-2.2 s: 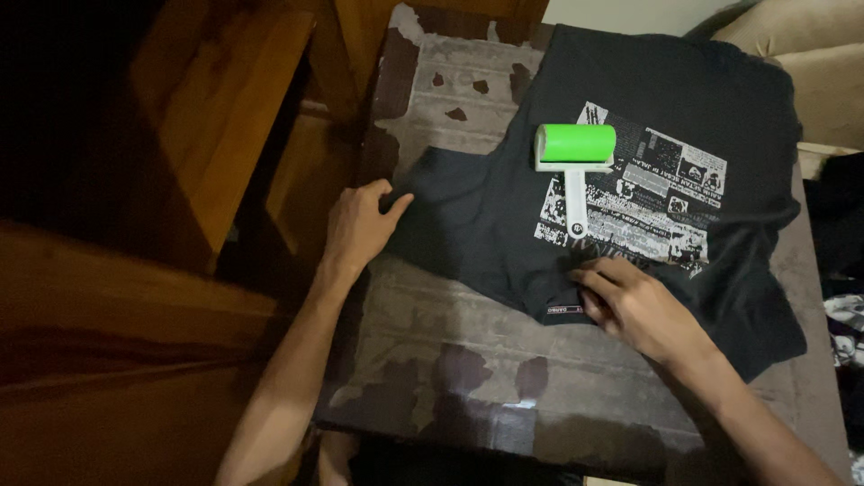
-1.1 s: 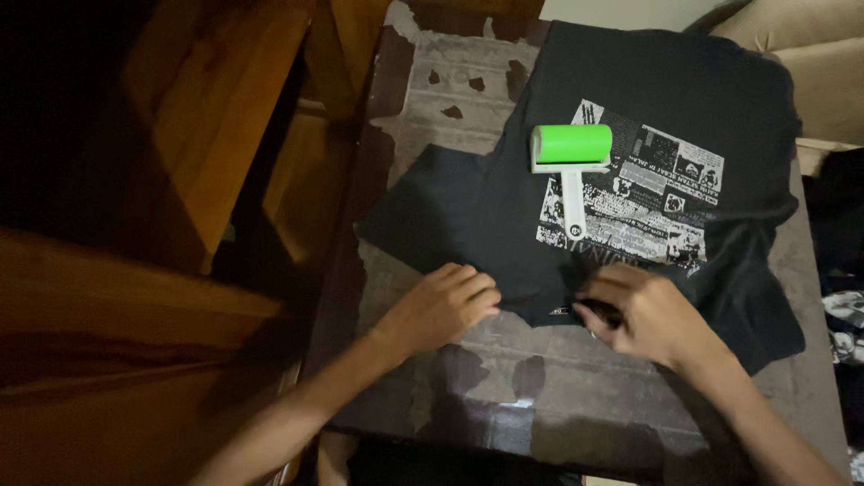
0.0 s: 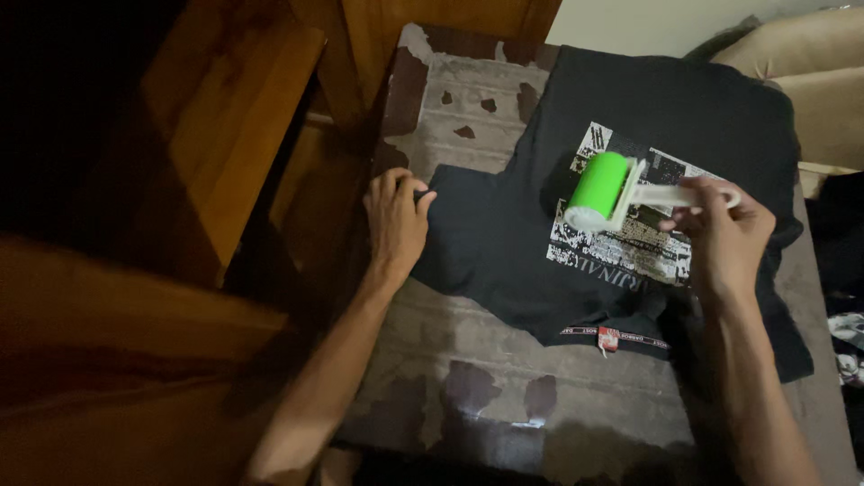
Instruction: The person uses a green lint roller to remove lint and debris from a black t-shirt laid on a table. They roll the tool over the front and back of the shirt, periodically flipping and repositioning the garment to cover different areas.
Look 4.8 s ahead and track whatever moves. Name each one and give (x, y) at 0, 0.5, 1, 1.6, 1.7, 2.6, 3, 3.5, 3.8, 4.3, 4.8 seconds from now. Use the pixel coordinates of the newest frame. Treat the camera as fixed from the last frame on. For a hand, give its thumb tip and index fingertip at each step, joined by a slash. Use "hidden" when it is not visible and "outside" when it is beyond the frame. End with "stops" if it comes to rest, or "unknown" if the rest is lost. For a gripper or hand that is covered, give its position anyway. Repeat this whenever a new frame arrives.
green lint roller with white handle: (622, 193) (525, 259) (528, 260) (519, 234) (482, 219) (455, 200) (597, 267) (473, 197) (555, 236) (520, 219) (552, 242)
left hand: (433, 195)/(421, 188) (432, 191)/(410, 194) (427, 192)/(407, 199) (429, 192)/(410, 198) (429, 191)/(410, 198) (421, 185)/(412, 190) (432, 192)/(415, 194) (425, 187)/(415, 189) (423, 189)/(416, 192) (422, 190)/(416, 182) (420, 190)/(414, 180)
right hand: (698, 182)/(682, 185) (563, 261)/(563, 245) (562, 271)/(567, 258) (546, 251)/(555, 243) (505, 230)/(516, 224) (482, 210)/(497, 206) (632, 285)/(641, 287) (496, 207)/(512, 202) (580, 252)/(591, 252) (541, 235)/(551, 232) (586, 258)/(594, 257)

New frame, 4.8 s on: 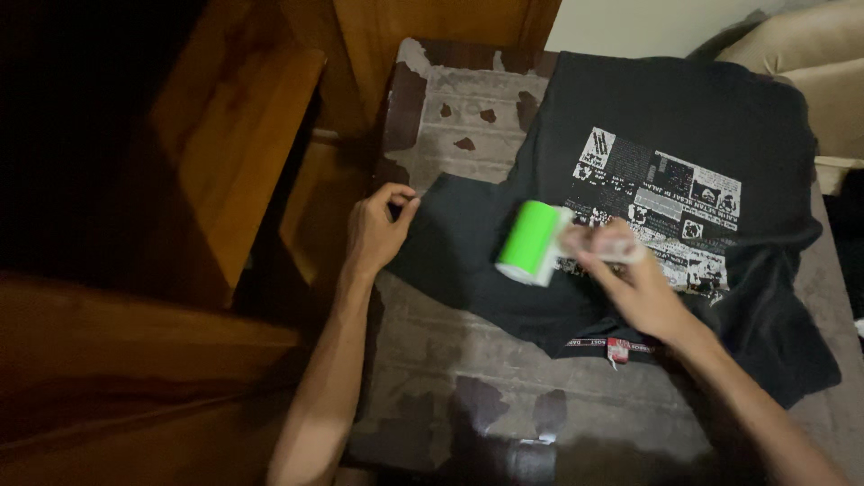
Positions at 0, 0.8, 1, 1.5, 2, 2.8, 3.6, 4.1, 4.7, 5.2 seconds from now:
green lint roller with white handle: (549, 244) (482, 214) (571, 241) (481, 213) (586, 247) (454, 252) (418, 237) (577, 286) (457, 242) (588, 286)
left hand: (417, 202)/(410, 193) (418, 201)/(411, 192) (415, 200)/(409, 193) (416, 198)/(410, 190) (419, 199)/(412, 192) (401, 214)/(389, 224) (399, 211)/(389, 221) (401, 212)/(389, 226) (400, 209)/(387, 219) (406, 208)/(394, 217)
right hand: (585, 258)/(593, 256) (509, 221)/(519, 219) (612, 249)/(615, 250) (507, 222)/(520, 219) (623, 250)/(629, 250) (483, 261)/(499, 255) (445, 251)/(460, 241) (610, 299)/(629, 295) (485, 256)/(501, 249) (626, 306)/(644, 302)

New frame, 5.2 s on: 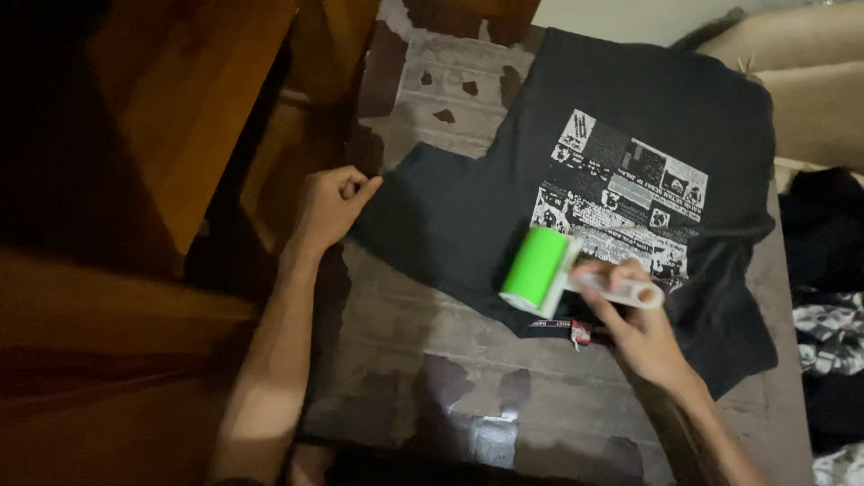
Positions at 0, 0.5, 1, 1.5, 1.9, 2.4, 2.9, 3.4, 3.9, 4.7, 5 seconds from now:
green lint roller with white handle: (556, 274) (444, 218) (537, 260) (461, 212) (542, 255) (452, 215) (562, 282) (555, 166) (525, 284) (495, 285) (512, 189)
right hand: (591, 296)/(609, 293) (468, 237)/(488, 233) (562, 285)/(582, 284) (483, 232)/(501, 228) (569, 274)/(589, 276) (475, 235)/(491, 228) (565, 327)/(557, 309) (553, 208)/(536, 184) (538, 321)/(517, 308) (506, 325)/(494, 318) (522, 234)/(509, 218)

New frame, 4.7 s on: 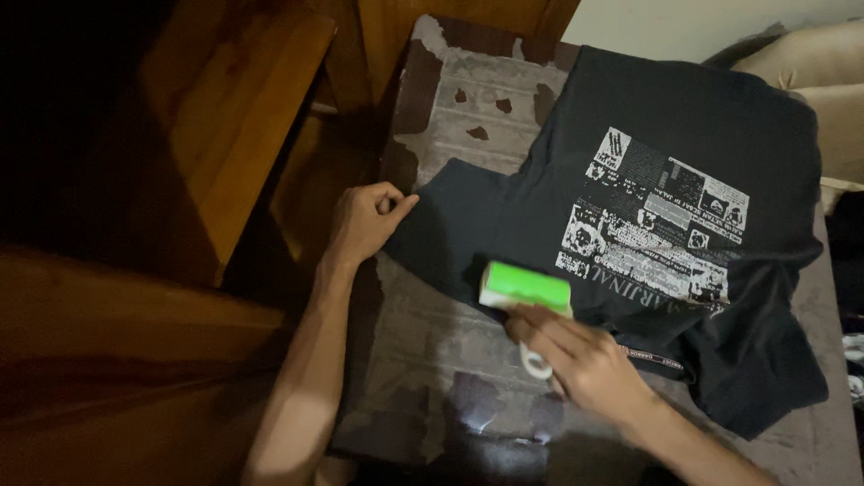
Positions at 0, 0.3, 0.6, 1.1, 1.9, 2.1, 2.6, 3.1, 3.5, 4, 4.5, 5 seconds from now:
green lint roller with white handle: (527, 298) (547, 204) (528, 289) (548, 194) (536, 189) (517, 251) (505, 189) (477, 246) (473, 231) (485, 187) (462, 247) (457, 270)
right hand: (537, 339)/(526, 331) (556, 249)/(543, 232) (546, 342)/(528, 321) (554, 237)/(542, 219) (547, 230)/(525, 208) (535, 295)/(513, 283) (511, 231)/(492, 214) (498, 274)/(463, 263) (488, 279)/(466, 264) (487, 230)/(466, 206) (474, 287)/(445, 269) (474, 314)/(443, 290)

